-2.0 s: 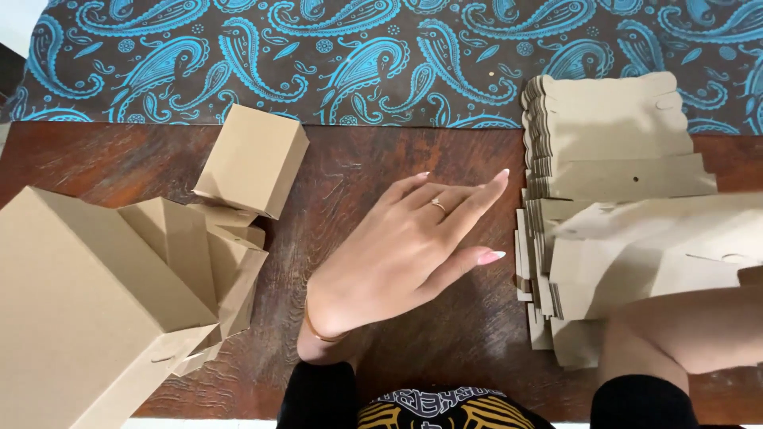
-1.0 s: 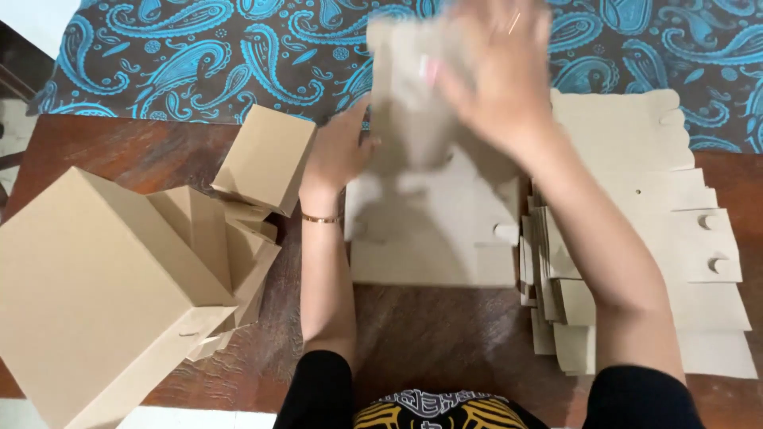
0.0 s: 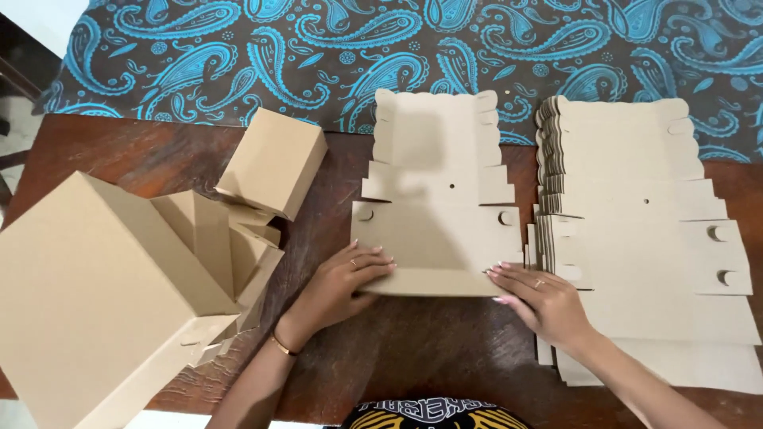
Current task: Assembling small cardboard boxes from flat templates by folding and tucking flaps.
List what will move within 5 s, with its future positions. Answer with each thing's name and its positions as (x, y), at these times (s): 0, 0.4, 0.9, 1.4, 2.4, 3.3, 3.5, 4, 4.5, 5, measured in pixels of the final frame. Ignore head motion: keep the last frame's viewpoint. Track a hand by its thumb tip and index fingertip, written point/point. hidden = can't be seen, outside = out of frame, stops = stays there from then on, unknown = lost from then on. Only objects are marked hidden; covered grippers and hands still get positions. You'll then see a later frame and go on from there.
scalloped cardboard box template: (436, 197) (436, 190) (436, 195) (433, 197) (426, 232) (427, 237) (428, 243) (435, 257) (437, 229) (423, 228)
left hand: (378, 302)/(396, 265) (372, 262)/(377, 236) (390, 278)/(397, 236) (360, 272)/(382, 241) (377, 261)/(365, 217) (363, 256)/(363, 243) (362, 252)/(363, 246) (368, 274)/(359, 239) (373, 254)/(355, 227) (366, 245)/(355, 215)
right hand: (495, 301)/(489, 277) (516, 277)/(516, 263) (482, 292)/(491, 249) (498, 278)/(497, 257) (470, 292)/(479, 245) (500, 280)/(503, 256) (511, 275)/(517, 256) (527, 256)/(533, 261) (520, 233)/(542, 200) (434, 294)/(440, 219)

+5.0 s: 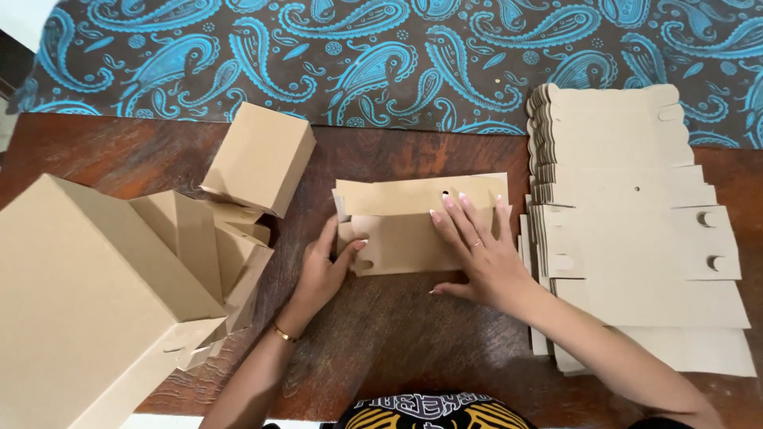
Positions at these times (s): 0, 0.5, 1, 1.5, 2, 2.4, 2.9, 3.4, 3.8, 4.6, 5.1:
scalloped cardboard box template: (420, 224) (419, 231) (416, 231) (415, 230) (417, 226) (418, 226) (424, 233) (465, 177) (452, 121) (473, 110) (491, 99)
left hand: (362, 243)/(351, 213) (382, 251)/(347, 204) (407, 292)/(391, 228) (403, 297)/(392, 231) (364, 258)/(390, 236) (357, 262)/(391, 237) (370, 263)/(386, 252) (402, 134)/(396, 110) (363, 86)/(308, 36) (379, 100)/(261, 30) (363, 148)/(357, 129)
right hand: (432, 290)/(436, 215) (421, 283)/(428, 214) (421, 299)/(422, 224) (423, 293)/(424, 229) (452, 265)/(423, 243) (462, 269)/(424, 244) (493, 265)/(462, 245) (538, 118)/(547, 63) (534, 103)/(564, 72) (614, 64)/(639, 123) (756, 78)/(751, 30)

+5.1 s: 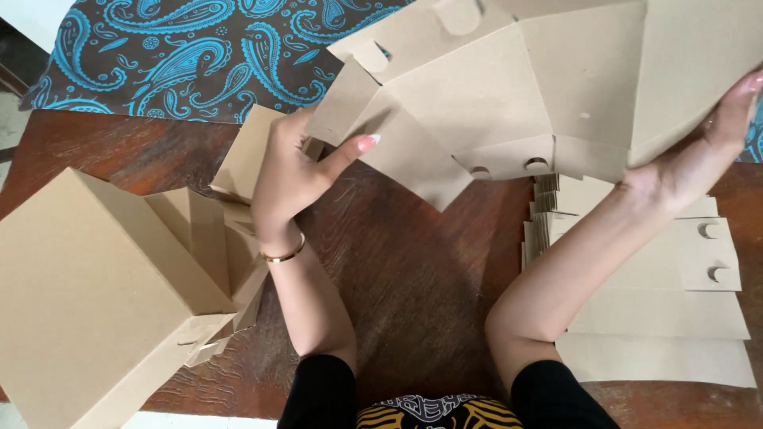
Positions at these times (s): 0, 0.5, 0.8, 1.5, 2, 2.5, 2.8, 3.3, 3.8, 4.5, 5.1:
scalloped cardboard box template: (501, 95) (458, 82) (420, 54) (473, 97) (475, 100) (496, 92) (486, 103) (468, 110) (455, 129) (457, 128) (463, 133)
left hand: (374, 141)/(369, 122) (363, 85)/(353, 57) (346, 77)/(306, 57) (445, 112)/(390, 39) (433, 106)/(432, 93) (442, 116)/(424, 84) (444, 108)/(414, 51) (426, 104)/(394, 56) (426, 111)/(399, 89) (406, 93)/(393, 98) (419, 90)/(398, 58)
right hand: (756, 80)/(751, 35) (670, 73)/(657, 60) (637, 51)/(592, 59) (485, 149)/(540, 38) (545, 74)/(555, 70) (588, 78)/(583, 55) (563, 49)/(625, 33) (505, 114)/(533, 57) (506, 109)/(498, 83) (520, 85)/(532, 110) (544, 84)/(543, 98)

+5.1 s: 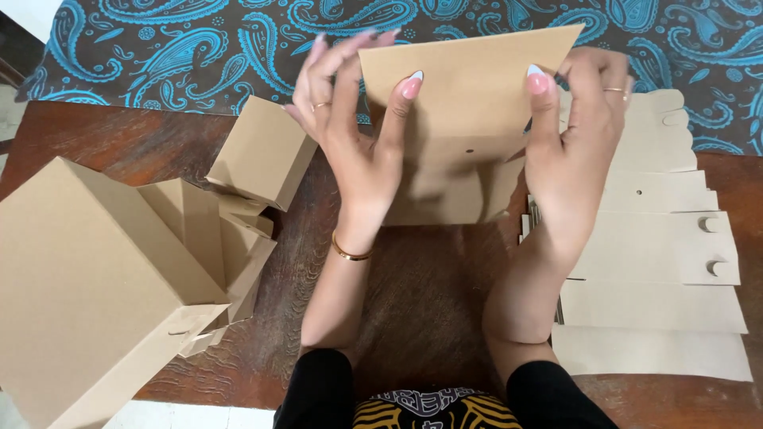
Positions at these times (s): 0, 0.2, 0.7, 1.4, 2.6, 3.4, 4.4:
scalloped cardboard box template: (459, 125) (460, 114) (483, 128) (521, 93) (434, 127) (450, 110) (447, 93)
left hand: (414, 81)/(393, 48) (407, 80)/(373, 35) (425, 84)/(395, 26) (460, 109)/(446, 82) (376, 85)/(362, 52) (412, 107)/(404, 72) (421, 98)/(388, 64)
right hand: (541, 74)/(541, 89) (541, 76)/(540, 97) (572, 63)/(561, 58) (650, 65)/(671, 45) (462, 165)/(502, 60) (505, 103)/(540, 36) (497, 96)/(505, 71)

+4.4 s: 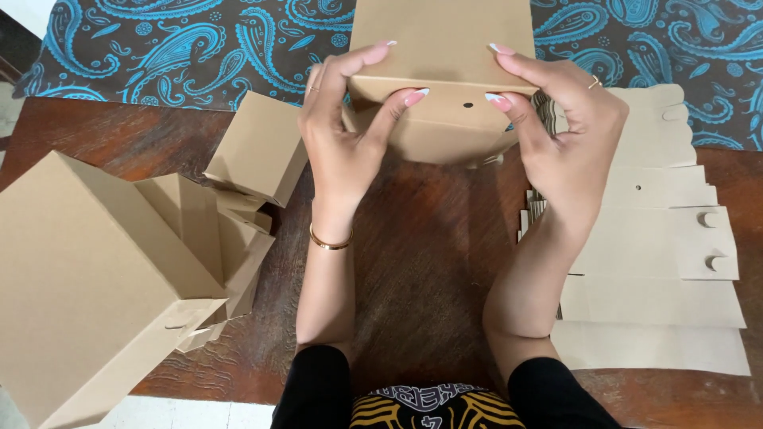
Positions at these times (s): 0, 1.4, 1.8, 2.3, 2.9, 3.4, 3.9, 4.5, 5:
scalloped cardboard box template: (444, 83) (445, 113) (477, 83) (455, 127) (412, 149) (429, 165) (456, 110) (451, 124) (449, 114)
left hand: (418, 88)/(384, 54) (404, 91)/(385, 65) (432, 100)/(399, 63) (398, 91)/(394, 77) (327, 94)/(364, 77) (309, 93)/(374, 82) (392, 96)/(366, 128) (387, 101)/(325, 20) (333, 90)/(348, 19)
right hand: (494, 86)/(502, 61) (509, 77)/(507, 75) (566, 54)/(572, 52) (571, 58)/(577, 7) (509, 177)/(488, 121) (503, 133)/(465, 134) (550, 74)/(577, 131) (527, 74)/(626, 7) (583, 68)/(556, 114)

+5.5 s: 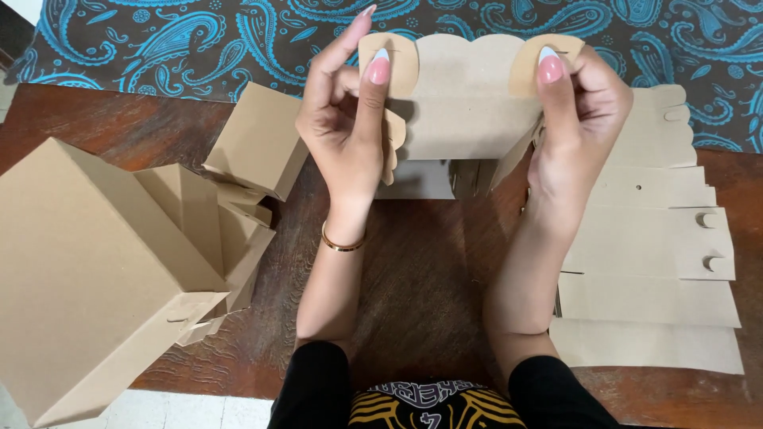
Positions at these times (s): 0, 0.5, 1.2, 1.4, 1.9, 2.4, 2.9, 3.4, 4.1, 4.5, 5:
scalloped cardboard box template: (459, 113) (440, 114) (428, 117) (424, 123) (406, 118) (407, 118) (411, 115) (396, 111) (397, 112) (394, 112) (385, 106)
left hand: (379, 63)/(359, 18) (455, 95)/(421, 32) (439, 91)/(414, 70) (429, 87)/(399, 74) (431, 88)/(402, 82) (400, 75)/(398, 41) (431, 81)/(433, 58) (432, 84)/(449, 49) (437, 88)/(448, 64) (438, 90)/(441, 57) (440, 91)/(463, 60)
right hand: (546, 54)/(545, 101) (531, 57)/(525, 105) (428, 167)/(473, 56) (427, 147)/(474, 57) (434, 135)/(452, 77) (475, 83)/(493, 97) (487, 63)/(509, 100) (485, 68)/(483, 82) (475, 71)/(480, 88) (466, 76)/(497, 31) (463, 73)/(482, 34)

